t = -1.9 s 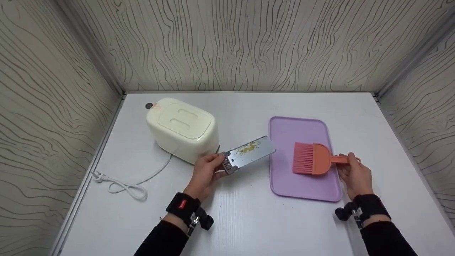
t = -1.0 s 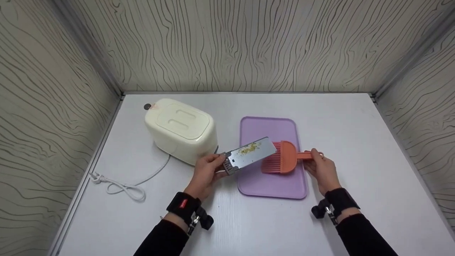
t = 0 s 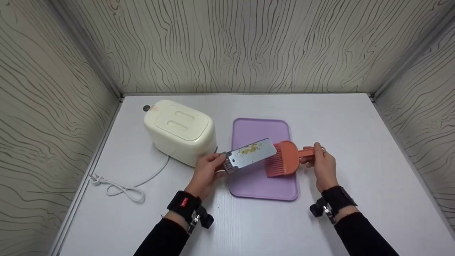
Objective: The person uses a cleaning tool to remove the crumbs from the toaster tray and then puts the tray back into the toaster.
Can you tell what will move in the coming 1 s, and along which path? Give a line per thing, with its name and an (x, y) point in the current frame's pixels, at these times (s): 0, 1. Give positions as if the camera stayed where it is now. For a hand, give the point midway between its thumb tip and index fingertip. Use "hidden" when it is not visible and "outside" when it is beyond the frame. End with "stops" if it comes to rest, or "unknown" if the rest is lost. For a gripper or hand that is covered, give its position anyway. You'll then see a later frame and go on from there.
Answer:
orange hand brush: (288, 158) (308, 124)
right hand: (316, 152) (338, 127)

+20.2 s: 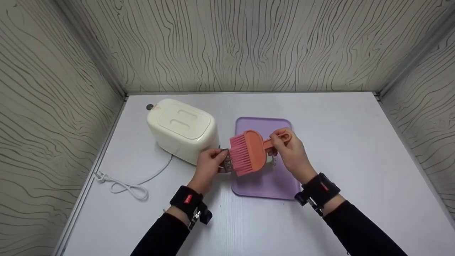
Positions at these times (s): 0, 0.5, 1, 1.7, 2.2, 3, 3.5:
metal crumb tray: (227, 161) (231, 160) (239, 157) (244, 156) stops
orange hand brush: (253, 150) (258, 150) (267, 150) (279, 149) (283, 147) (287, 140) (284, 137)
right hand: (277, 142) (282, 143) (290, 143) (299, 144) (303, 144) (311, 137) (306, 139)

